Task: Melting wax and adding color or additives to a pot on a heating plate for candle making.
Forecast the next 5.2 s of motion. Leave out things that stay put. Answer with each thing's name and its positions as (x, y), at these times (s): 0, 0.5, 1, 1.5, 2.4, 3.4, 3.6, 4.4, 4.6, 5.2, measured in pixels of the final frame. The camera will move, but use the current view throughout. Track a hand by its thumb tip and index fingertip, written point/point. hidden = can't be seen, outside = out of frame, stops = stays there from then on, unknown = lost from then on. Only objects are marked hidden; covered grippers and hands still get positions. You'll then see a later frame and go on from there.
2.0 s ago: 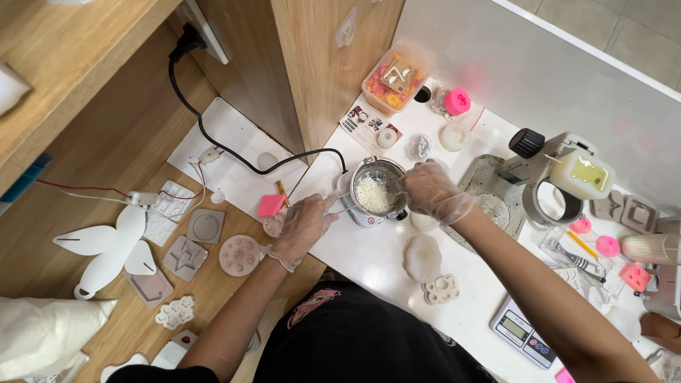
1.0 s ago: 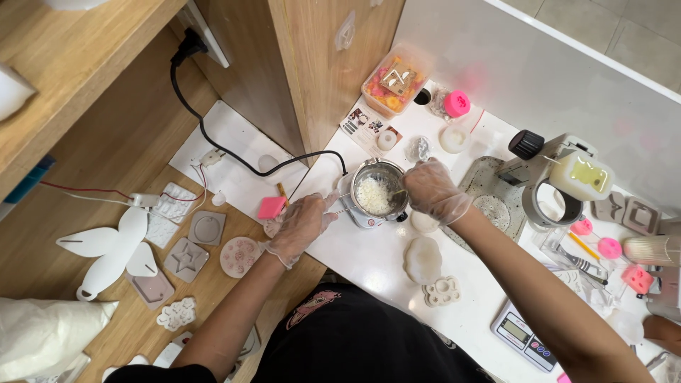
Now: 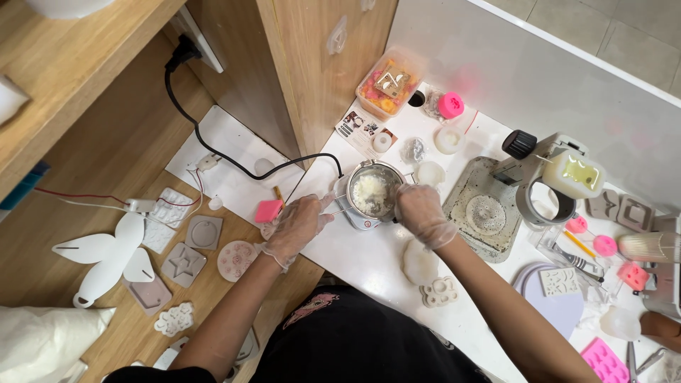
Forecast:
thin metal stirring spoon: (388, 199) (390, 202) (406, 218) (406, 222) (408, 225) (389, 218) (393, 224) (393, 219) (391, 219) (406, 209)
steel melting pot with wire handle: (375, 190) (380, 191) (386, 201) stops
left hand: (335, 215)/(329, 207) (332, 217)/(321, 186) (344, 268)/(325, 230) (359, 265)/(344, 230) stops
right hand: (403, 211)/(404, 211) (398, 207)/(400, 206) (414, 223)/(411, 218) (414, 228)/(411, 227) (416, 223)/(415, 226) (407, 231)/(407, 236) (402, 231)/(403, 240) (406, 229)/(411, 239) (409, 228)/(410, 227) (424, 219)/(418, 216)

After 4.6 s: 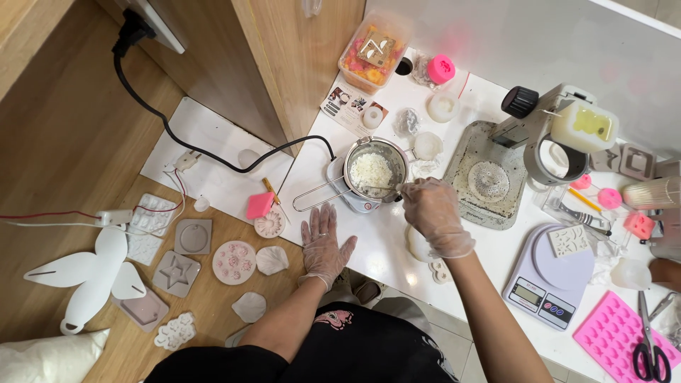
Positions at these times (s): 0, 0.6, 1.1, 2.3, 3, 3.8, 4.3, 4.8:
thin metal stirring spoon: (383, 188) (398, 176) (395, 179) (382, 175) (372, 156) (376, 175) (373, 178) (369, 177)
steel melting pot with wire handle: (376, 169) (376, 169) (376, 169) (376, 169) (361, 162) stops
left hand: (355, 238)/(334, 209) (357, 237)/(335, 209) (357, 236)/(335, 209) (320, 203)/(309, 194) (281, 168)/(294, 171) (279, 168)/(293, 172) (281, 171)/(295, 175) (310, 189)/(293, 170)
right hand: (403, 196)/(404, 194) (417, 183)/(411, 181) (414, 176)/(415, 185) (398, 181)/(393, 181) (384, 167)/(379, 166) (399, 181)/(389, 176) (389, 182)/(385, 182) (385, 188)/(383, 188)

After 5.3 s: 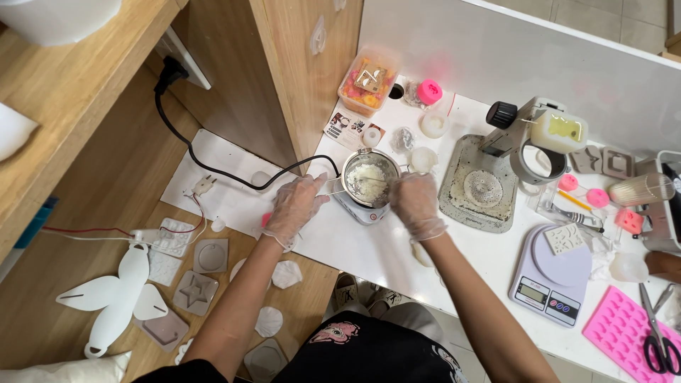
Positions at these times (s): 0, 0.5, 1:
thin metal stirring spoon: (377, 181) (386, 170) (386, 170)
right hand: (392, 188)/(397, 195) (433, 189)/(436, 179) (395, 206)/(399, 201)

